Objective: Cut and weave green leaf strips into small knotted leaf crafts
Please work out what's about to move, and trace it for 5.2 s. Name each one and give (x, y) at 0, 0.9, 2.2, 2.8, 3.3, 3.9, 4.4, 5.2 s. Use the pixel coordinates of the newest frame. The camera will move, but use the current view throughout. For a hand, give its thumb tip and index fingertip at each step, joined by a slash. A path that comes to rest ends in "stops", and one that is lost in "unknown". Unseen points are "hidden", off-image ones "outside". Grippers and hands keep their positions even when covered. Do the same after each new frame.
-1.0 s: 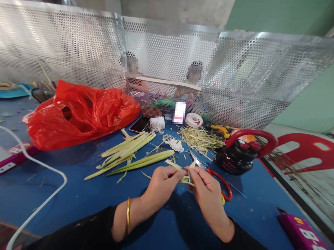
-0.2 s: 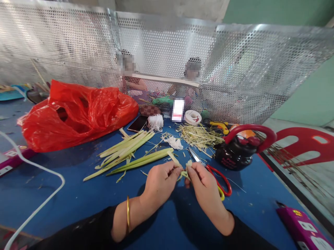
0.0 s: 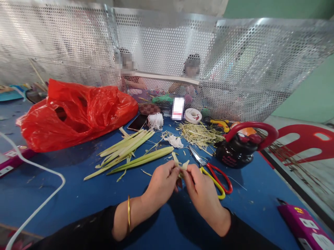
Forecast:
pale green knotted leaf strip: (181, 168) (185, 172) (181, 163) (180, 165) (182, 169) (184, 176) (189, 179) (181, 162)
left hand: (180, 168)/(180, 177) (185, 167)/(179, 177) (190, 169)/(182, 173) (187, 168)/(182, 171) (187, 175)/(186, 174) (187, 184)/(188, 187) (194, 187)/(192, 193) (189, 168)/(188, 165)
right hand: (186, 172)/(185, 179) (189, 168)/(189, 177) (185, 168)/(187, 167) (186, 167)/(185, 173) (185, 166)/(183, 172) (183, 170)/(182, 171) (187, 169)/(189, 178) (178, 175)/(178, 179)

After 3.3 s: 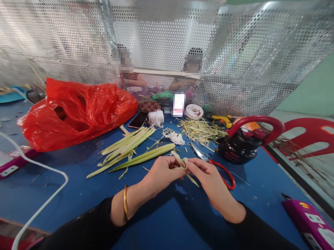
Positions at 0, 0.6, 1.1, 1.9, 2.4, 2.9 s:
pale green knotted leaf strip: (184, 165) (185, 172) (190, 176) (182, 159) (180, 160) (181, 162)
left hand: (189, 172)/(187, 171) (189, 180)/(190, 183) (196, 184)/(194, 189) (190, 165)/(189, 162) (186, 162)/(185, 166) (193, 168)/(187, 165)
right hand: (186, 162)/(184, 168) (184, 167)/(183, 168) (189, 165)/(191, 175) (180, 172)/(180, 176) (181, 175)/(183, 185) (185, 167)/(184, 169)

